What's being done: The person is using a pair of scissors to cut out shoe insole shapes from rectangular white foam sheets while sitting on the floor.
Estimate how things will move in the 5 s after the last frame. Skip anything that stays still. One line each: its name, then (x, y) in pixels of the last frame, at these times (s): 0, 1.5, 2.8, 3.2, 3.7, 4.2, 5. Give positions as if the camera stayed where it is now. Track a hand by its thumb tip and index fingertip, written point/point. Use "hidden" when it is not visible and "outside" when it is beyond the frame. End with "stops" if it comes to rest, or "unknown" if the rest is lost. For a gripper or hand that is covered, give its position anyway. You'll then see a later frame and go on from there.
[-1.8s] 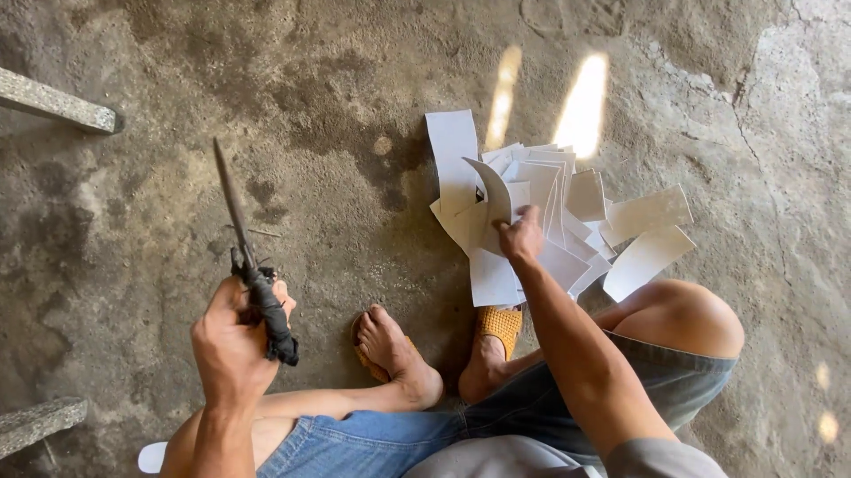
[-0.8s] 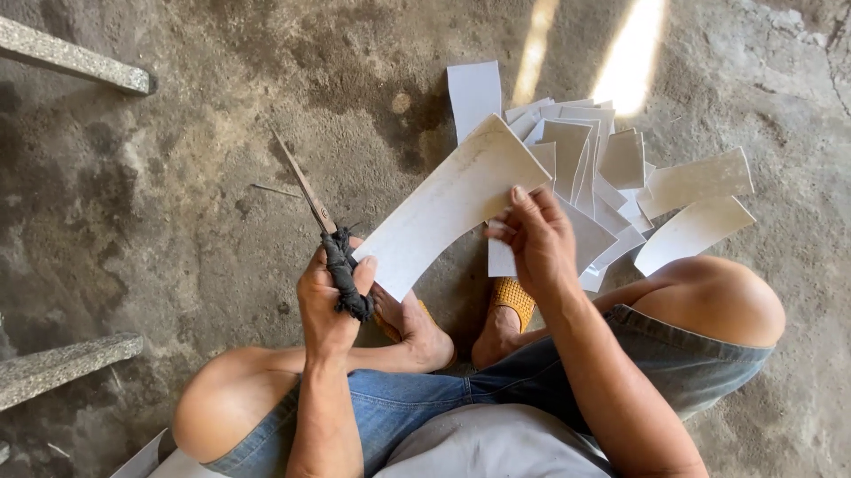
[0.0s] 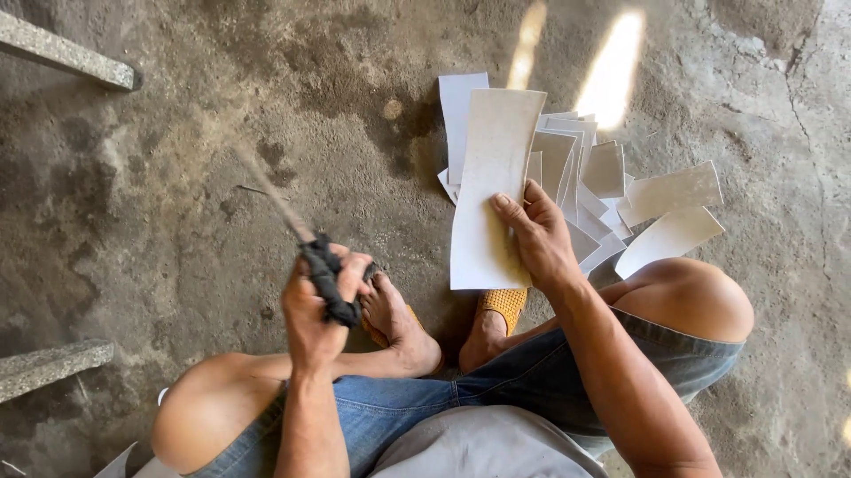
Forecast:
scissors with black cloth-wrapped handles: (308, 243) (355, 239) (411, 287) (424, 295) (430, 283) (431, 278) (428, 286)
white foam sheet: (495, 189) (480, 298) (561, 160) (540, 165) (523, 173) (526, 170) (506, 171)
left hand: (363, 262)/(350, 254) (413, 263)/(390, 261) (447, 318)/(429, 302) (434, 344)/(430, 321) (438, 324)/(429, 307) (437, 320)/(424, 289) (425, 336)/(424, 307)
right hand: (499, 196)/(498, 197) (453, 274)/(460, 280) (500, 219)/(576, 146) (495, 221)/(567, 148) (487, 217)/(557, 151) (487, 217)/(561, 149) (479, 234)/(527, 147)

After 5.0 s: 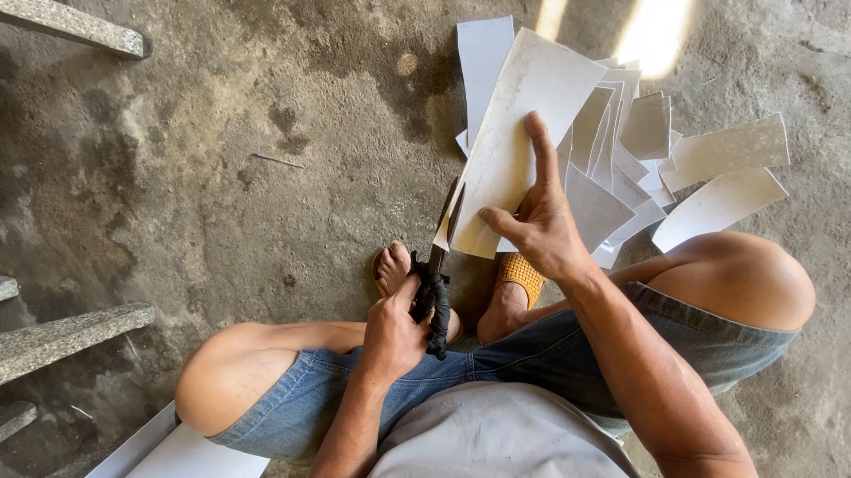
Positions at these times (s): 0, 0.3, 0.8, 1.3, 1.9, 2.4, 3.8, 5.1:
scissors with black cloth-wrapped handles: (437, 263) (436, 263) (434, 262) (436, 253) (436, 243) (434, 241) (437, 237) (442, 241)
white foam sheet: (519, 139) (520, 140) (507, 155) (497, 160) (487, 166) (474, 178) (471, 198) (474, 216)
left hand: (433, 314)/(432, 284) (432, 313)/(429, 283) (432, 309)/(432, 276) (443, 294)/(437, 279) (450, 281)/(437, 278) (440, 292)/(433, 271) (444, 291)/(439, 262) (470, 268)/(441, 254)
right hand: (487, 211)/(543, 110) (488, 211)/(542, 113) (479, 227)/(517, 134) (482, 235)/(510, 142) (469, 238)/(487, 147) (457, 242)/(474, 166) (479, 212)/(481, 169) (483, 221)/(478, 177)

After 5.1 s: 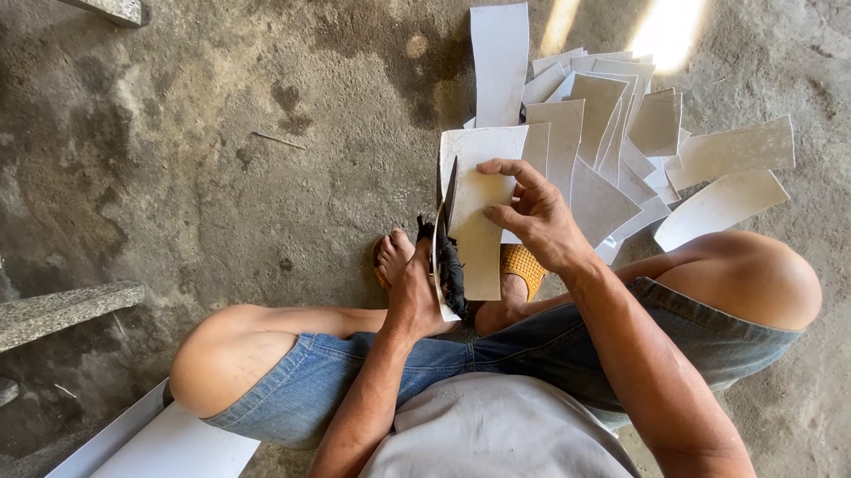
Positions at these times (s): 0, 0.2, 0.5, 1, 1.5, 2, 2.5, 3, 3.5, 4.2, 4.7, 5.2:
white foam sheet: (479, 207) (488, 194) (483, 198) (479, 198) (475, 205) (475, 207) (478, 209) (488, 210) (503, 215) (518, 216) (525, 219) (526, 221)
left hand: (472, 259)/(442, 245) (447, 280)/(439, 262) (456, 285)/(429, 238) (440, 282)/(423, 238) (444, 283)/(404, 227) (453, 272)/(427, 233) (456, 270)/(423, 227) (457, 267)/(410, 226) (440, 278)/(433, 245) (439, 273)/(432, 235) (434, 281)/(423, 250) (434, 287)/(433, 255)
right hand: (488, 213)/(485, 167) (494, 199)/(494, 154) (488, 203)/(487, 156) (487, 207)/(486, 159) (482, 215)/(477, 167) (485, 216)/(475, 174) (491, 216)/(474, 179) (503, 213)/(480, 182) (517, 214)/(490, 190) (524, 207)/(513, 145) (524, 210)/(504, 155) (528, 214)/(508, 161)

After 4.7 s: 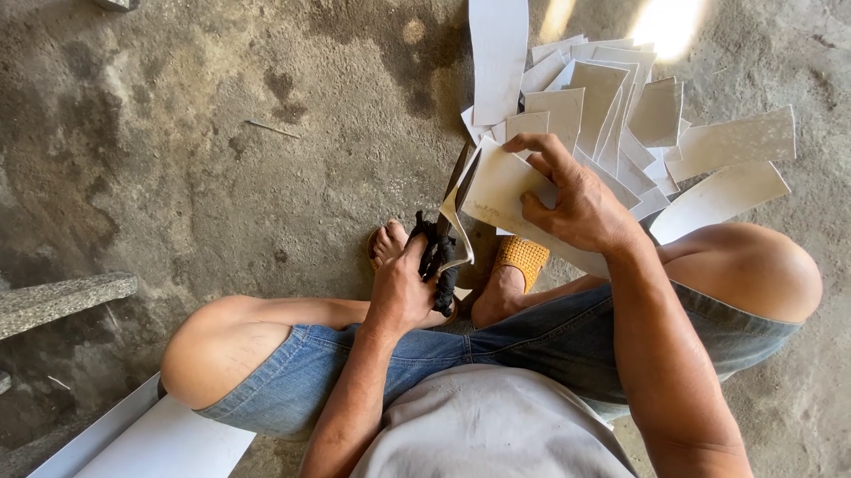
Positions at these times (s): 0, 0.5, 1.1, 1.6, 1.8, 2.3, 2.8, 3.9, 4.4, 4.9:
scissors with black cloth-wrapped handles: (444, 223) (445, 228) (447, 227) (441, 221) (425, 209) (420, 224) (434, 216) (434, 216) (439, 221) (451, 220)
white foam sheet: (532, 212) (533, 214) (536, 218) (527, 214) (491, 147) (517, 137) (560, 168) (559, 157) (575, 131) (559, 125)
left hand: (436, 273)/(425, 241) (436, 279)/(436, 246) (435, 280)/(434, 247) (435, 267)/(431, 231) (425, 267)/(424, 239) (444, 274)/(440, 242) (440, 251)/(430, 234) (433, 273)/(426, 246) (439, 260)/(425, 237) (451, 275)/(430, 241)
right hand: (530, 203)/(512, 146) (535, 207)/(516, 152) (537, 211)/(513, 161) (522, 212)/(502, 162) (511, 187)/(506, 179) (485, 187)/(478, 176) (482, 190)/(481, 177) (483, 188)/(484, 173) (495, 182)/(498, 164) (499, 164)/(504, 156)

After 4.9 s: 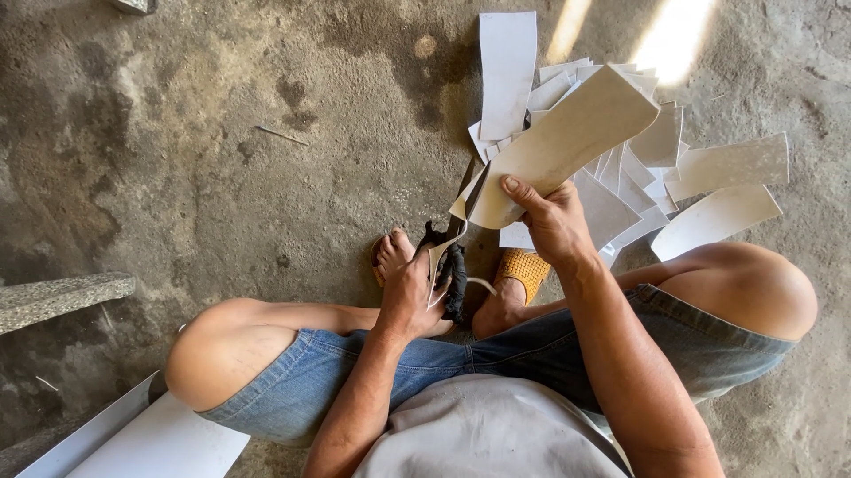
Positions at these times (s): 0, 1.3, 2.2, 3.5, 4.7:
white foam sheet: (561, 143) (523, 146) (513, 154) (499, 170) (506, 170)
right hand: (505, 179)/(509, 171) (532, 164)/(568, 131) (525, 190)/(539, 123) (514, 202)/(521, 136) (534, 162)/(506, 178)

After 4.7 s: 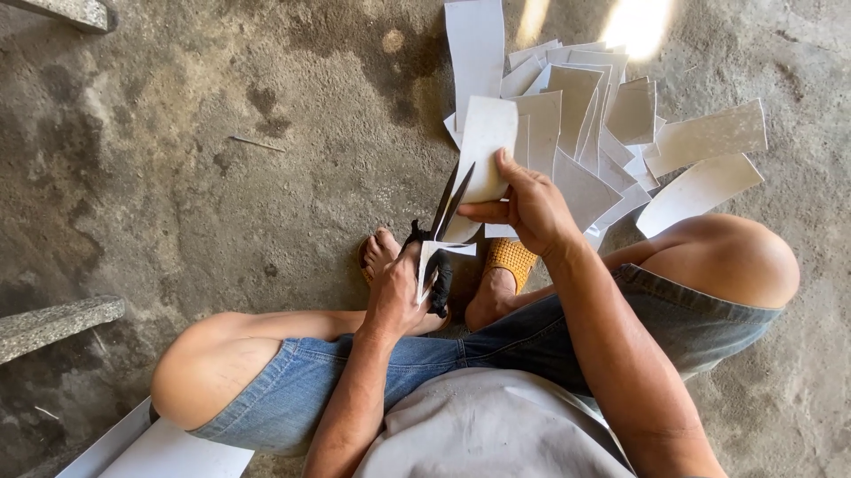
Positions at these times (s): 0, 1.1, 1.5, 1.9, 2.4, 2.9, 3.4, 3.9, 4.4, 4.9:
scissors with black cloth-wrapped handles: (435, 235) (433, 225) (432, 217) (431, 219) (431, 224) (434, 225) (439, 229) (441, 232) stops
white foam sheet: (483, 162) (473, 172) (467, 179) (462, 186) (460, 201) (467, 214) (486, 210) (502, 204) stops
right hand: (509, 152)/(484, 170) (489, 168)/(466, 186) (481, 174)/(461, 193) (474, 177)/(459, 199) (468, 182)/(463, 192) (472, 173)/(469, 188) (483, 170)/(482, 188) (489, 174)/(487, 193) (499, 185)/(494, 193) (494, 186)/(490, 196)

